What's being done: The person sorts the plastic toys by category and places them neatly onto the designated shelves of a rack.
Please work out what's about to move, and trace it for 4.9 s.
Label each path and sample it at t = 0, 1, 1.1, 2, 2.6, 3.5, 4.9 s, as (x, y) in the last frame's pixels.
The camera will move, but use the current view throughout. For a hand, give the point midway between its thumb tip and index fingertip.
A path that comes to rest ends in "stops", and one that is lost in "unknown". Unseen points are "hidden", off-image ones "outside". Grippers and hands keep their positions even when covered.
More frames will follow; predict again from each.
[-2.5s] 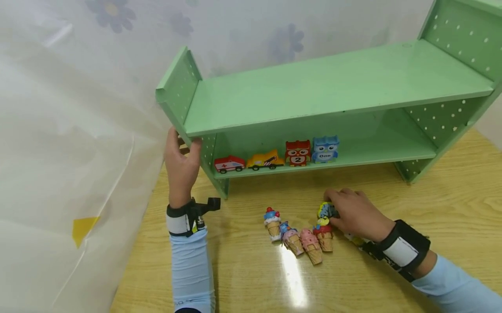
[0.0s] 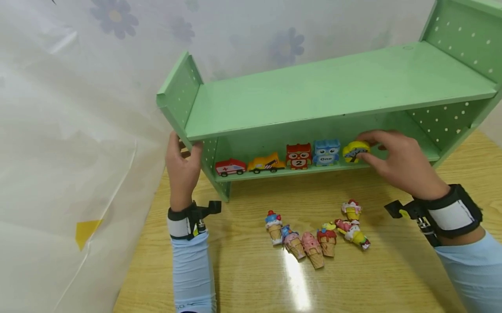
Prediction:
blue and white ice cream toy with red cherry: (274, 227) (274, 227) (274, 227) (274, 227) (274, 227) (272, 230) (272, 188)
right hand: (360, 149) (354, 150) (355, 149) (338, 187) (284, 218) (269, 224) (267, 187)

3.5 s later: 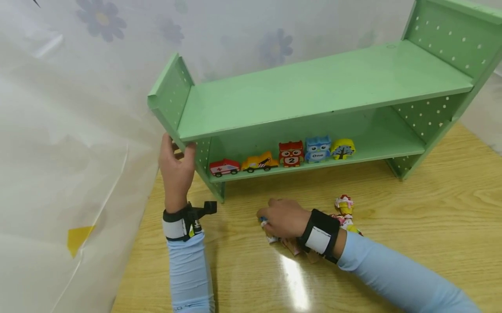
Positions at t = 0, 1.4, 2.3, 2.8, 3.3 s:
blue and white ice cream toy with red cherry: (267, 228) (267, 186) (266, 174) (244, 137) (228, 103)
right hand: (264, 223) (262, 185) (258, 173) (239, 133) (222, 104)

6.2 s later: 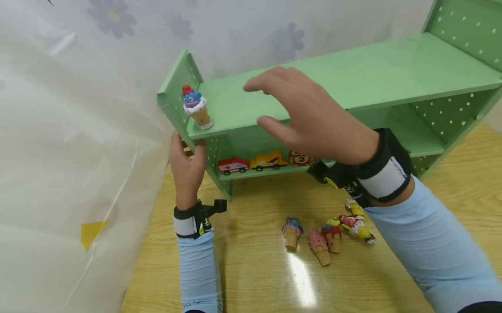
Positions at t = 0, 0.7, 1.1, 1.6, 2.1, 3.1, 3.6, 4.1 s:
blue and pink Stitch ice cream toy: (292, 233) (292, 233) (292, 233) (292, 233) (289, 233) (283, 227) (267, 183) (239, 119)
right hand: (255, 105) (282, 189) (288, 207) (291, 219) (289, 232) (280, 227) (263, 183) (239, 116)

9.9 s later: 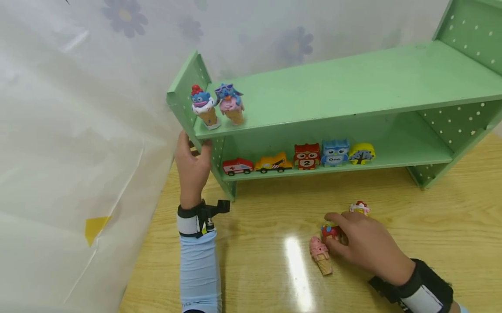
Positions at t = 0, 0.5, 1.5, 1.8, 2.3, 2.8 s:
red and yellow alien ice cream toy: (330, 231) (327, 207) (312, 197) (304, 174) (264, 105) (255, 95)
right hand: (328, 230) (324, 207) (314, 195) (312, 168) (274, 102) (261, 89)

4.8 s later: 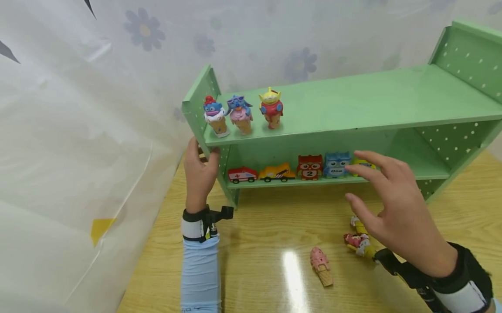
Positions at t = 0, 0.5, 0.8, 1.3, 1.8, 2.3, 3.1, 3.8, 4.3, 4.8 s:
pink pig ice cream toy: (321, 265) (321, 265) (321, 265) (316, 260) (317, 253) (334, 234) (360, 216) (362, 197) (349, 155) (331, 113)
right hand: (348, 180) (319, 230) (314, 253) (314, 262) (313, 250) (326, 236) (349, 210) (350, 191) (343, 152) (325, 110)

